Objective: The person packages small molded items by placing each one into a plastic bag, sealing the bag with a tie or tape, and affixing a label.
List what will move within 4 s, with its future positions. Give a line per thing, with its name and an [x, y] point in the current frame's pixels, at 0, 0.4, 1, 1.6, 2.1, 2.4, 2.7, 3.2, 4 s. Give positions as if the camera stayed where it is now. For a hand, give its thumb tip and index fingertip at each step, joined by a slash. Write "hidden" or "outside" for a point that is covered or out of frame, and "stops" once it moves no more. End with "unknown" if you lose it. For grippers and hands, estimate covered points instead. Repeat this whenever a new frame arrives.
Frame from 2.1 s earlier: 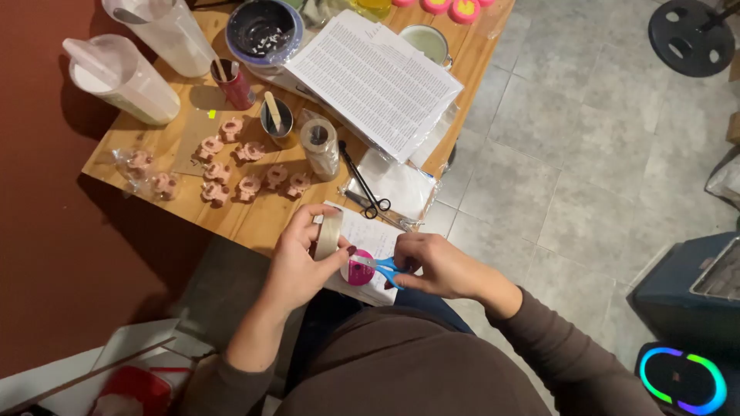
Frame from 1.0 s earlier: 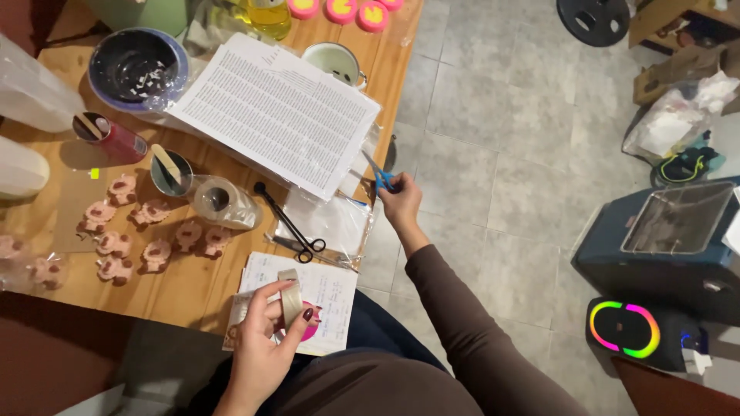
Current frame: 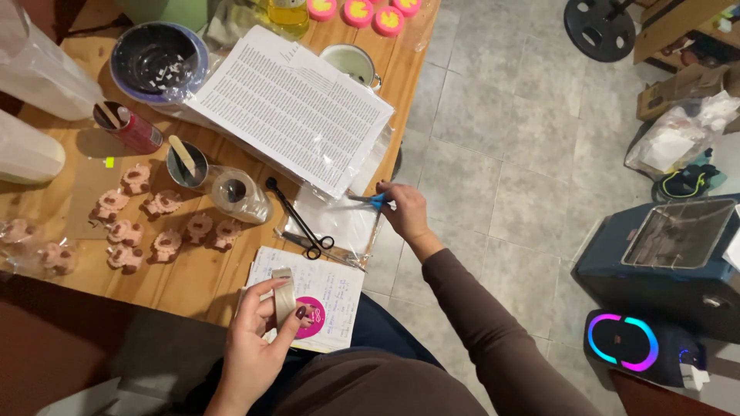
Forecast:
blue-handled scissors: [373, 200] [407, 181] [376, 178] [387, 169] [356, 224] [353, 233] [343, 266] [343, 266] hidden
roll of clear tape: [283, 298] [287, 295] [282, 297] [281, 297] [284, 302] [283, 326] [286, 351] [293, 349] [300, 271]
left hand: [301, 314]/[287, 282] [304, 311]/[291, 278] [299, 310]/[284, 279] [298, 311]/[284, 279] [302, 318]/[289, 283] [298, 340]/[284, 305] [301, 367]/[291, 330] [308, 366]/[296, 328] [303, 272]/[287, 253]
right hand: [380, 202]/[383, 193] [396, 187]/[405, 189] [381, 185]/[391, 183] [378, 181]/[402, 173] [357, 235]/[377, 225] [364, 241]/[375, 227] [353, 241]/[362, 235] [301, 333]/[307, 327] [290, 255]/[289, 249]

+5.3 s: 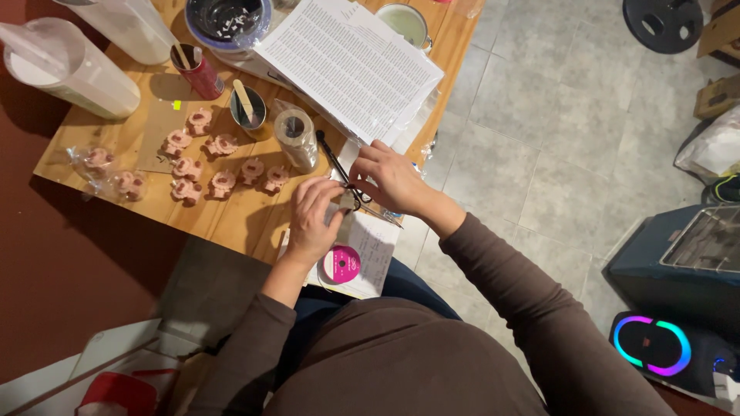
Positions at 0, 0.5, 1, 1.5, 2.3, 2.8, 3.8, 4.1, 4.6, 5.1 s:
blue-handled scissors: hidden [390, 198] [410, 204] [380, 196] [385, 191] [387, 184] [393, 212] stops
left hand: [343, 208]/[340, 191] [344, 206]/[344, 187] [341, 203]/[347, 190] [341, 206]/[348, 192] [342, 203]/[350, 186] [341, 204]/[346, 180] [301, 242]/[287, 209] [314, 259]/[295, 210] [288, 199]/[283, 181] [304, 161]/[302, 155]
right hand: [357, 184]/[358, 180] [402, 210]/[406, 208] [422, 214]/[428, 201] [397, 207]/[394, 187] [401, 200]/[404, 188] [397, 198]/[404, 181] [339, 220]/[336, 217] [334, 218]/[332, 214] [352, 166]/[342, 142] [327, 162]/[325, 115]

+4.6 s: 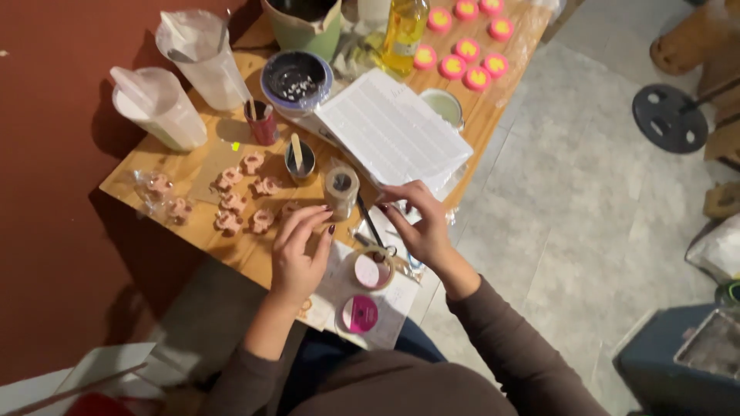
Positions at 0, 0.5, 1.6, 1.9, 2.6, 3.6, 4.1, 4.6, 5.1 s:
left hand: [328, 230]/[327, 214] [344, 199]/[343, 194] [339, 202]/[337, 194] [341, 196]/[337, 195] [331, 175]/[330, 164] [342, 198]/[339, 183] stops
right hand: [387, 208]/[383, 186] [362, 203]/[369, 163] [356, 199]/[354, 157] [353, 197]/[352, 158] [354, 174]/[365, 127] [361, 189]/[370, 141] [356, 196]/[364, 149] [374, 179]/[373, 181] [356, 186]/[353, 188]

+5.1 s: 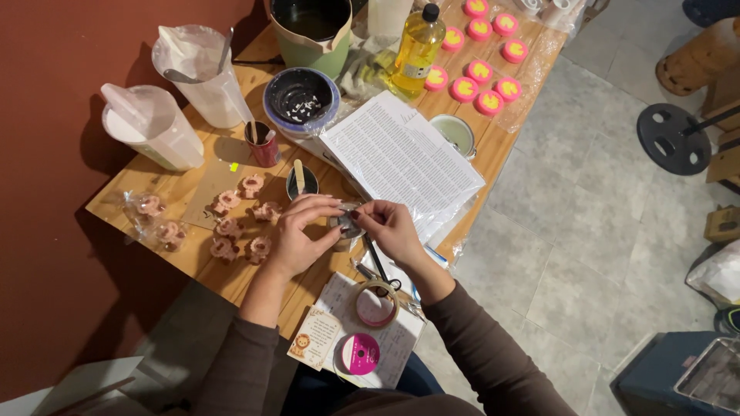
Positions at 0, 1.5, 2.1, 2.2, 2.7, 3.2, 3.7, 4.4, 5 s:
cardboard tube: [347, 228] [350, 228] [348, 227] [348, 227] [350, 227] [349, 227] [335, 217] [348, 267] [372, 230]
clear plastic bag: [348, 222] [350, 223] [348, 224] [348, 224] [350, 224] [349, 223] [322, 209] [329, 267] [267, 294]
left hand: [339, 228]/[339, 214] [353, 240]/[341, 202] [353, 241]/[347, 203] [355, 240]/[347, 202] [353, 241]/[343, 202] [355, 240]/[348, 200] [312, 205]/[300, 179] [307, 288]/[302, 242] [256, 314]/[245, 271]
right hand: [359, 215]/[356, 217] [355, 206]/[367, 184] [351, 214]/[374, 175] [359, 213]/[377, 181] [354, 209]/[382, 171] [355, 212]/[382, 174] [373, 262]/[383, 222] [395, 290]/[384, 243] [392, 244]/[387, 207]

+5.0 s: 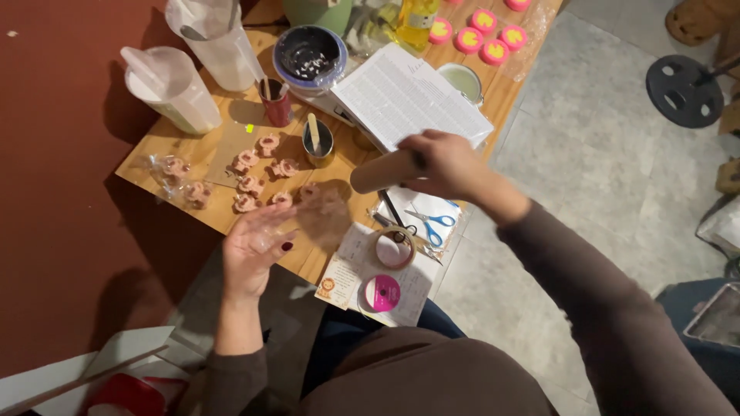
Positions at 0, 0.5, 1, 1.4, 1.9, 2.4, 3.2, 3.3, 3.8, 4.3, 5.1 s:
cardboard tube: [387, 171] [357, 167] [359, 161] stops
clear plastic bag: [295, 226] [297, 234] [324, 238] [339, 258] [357, 290] [339, 283] [303, 248] [307, 242] [335, 253] [338, 286] [364, 228]
pink molded figure: hidden hidden [332, 209] [332, 209] [332, 209] [332, 209] [330, 214] [338, 214] [361, 223] [397, 280] [412, 248]
left hand: [285, 244]/[274, 207] [282, 256]/[276, 215] [321, 265]/[306, 222] [316, 287]/[300, 226] [348, 299]/[359, 279] [314, 291]/[319, 284] [288, 267]/[292, 258] [286, 262]/[293, 252] [326, 258]/[327, 254] [339, 251]/[331, 254] [309, 215]/[353, 217]
right hand: [406, 185]/[401, 150] [364, 182]/[342, 133] [384, 242]/[377, 229] [398, 234]/[391, 228] [393, 291]/[377, 291] [362, 224]/[359, 207] [345, 228]/[348, 214] [343, 227]/[348, 209] [370, 228]/[362, 194] [405, 265]/[368, 242] [416, 249]/[405, 223]

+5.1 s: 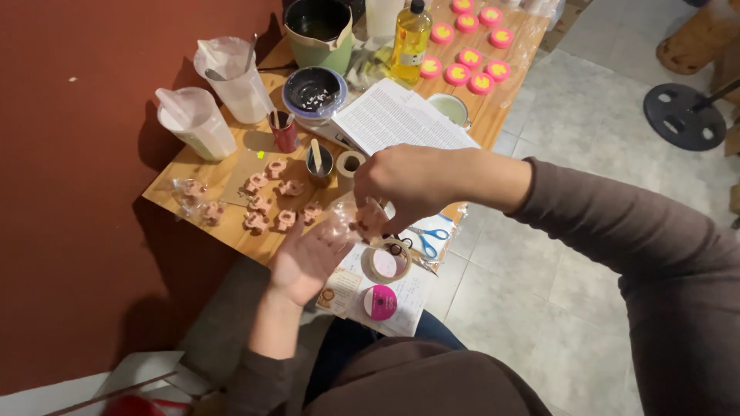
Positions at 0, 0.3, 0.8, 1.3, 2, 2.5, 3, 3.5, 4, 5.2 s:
clear plastic bag: [343, 222] [352, 228] [372, 215] [380, 205] [379, 197] [378, 197] [377, 195] [368, 195] [344, 230] [338, 218]
pink molded figure: [370, 217] [369, 215] [380, 197] [379, 196] [378, 199] [375, 199] [375, 199] [367, 193] [342, 238] [330, 223]
left hand: [298, 217]/[338, 218] [337, 207]/[368, 203] [341, 207]/[366, 209] [331, 199]/[376, 202] [332, 194]/[378, 193] [329, 194]/[375, 193] [326, 197]/[370, 195] [334, 210]/[361, 206] [344, 232]/[353, 222] [335, 240]/[330, 214]
right hand: [386, 232]/[375, 210] [378, 217]/[370, 196] [396, 197]/[391, 181] [399, 199]/[385, 189] [379, 192]/[386, 170] [386, 191]/[385, 182] [375, 189]/[375, 197] [374, 182]/[368, 182] [333, 206]/[331, 204] [351, 247]/[348, 238]

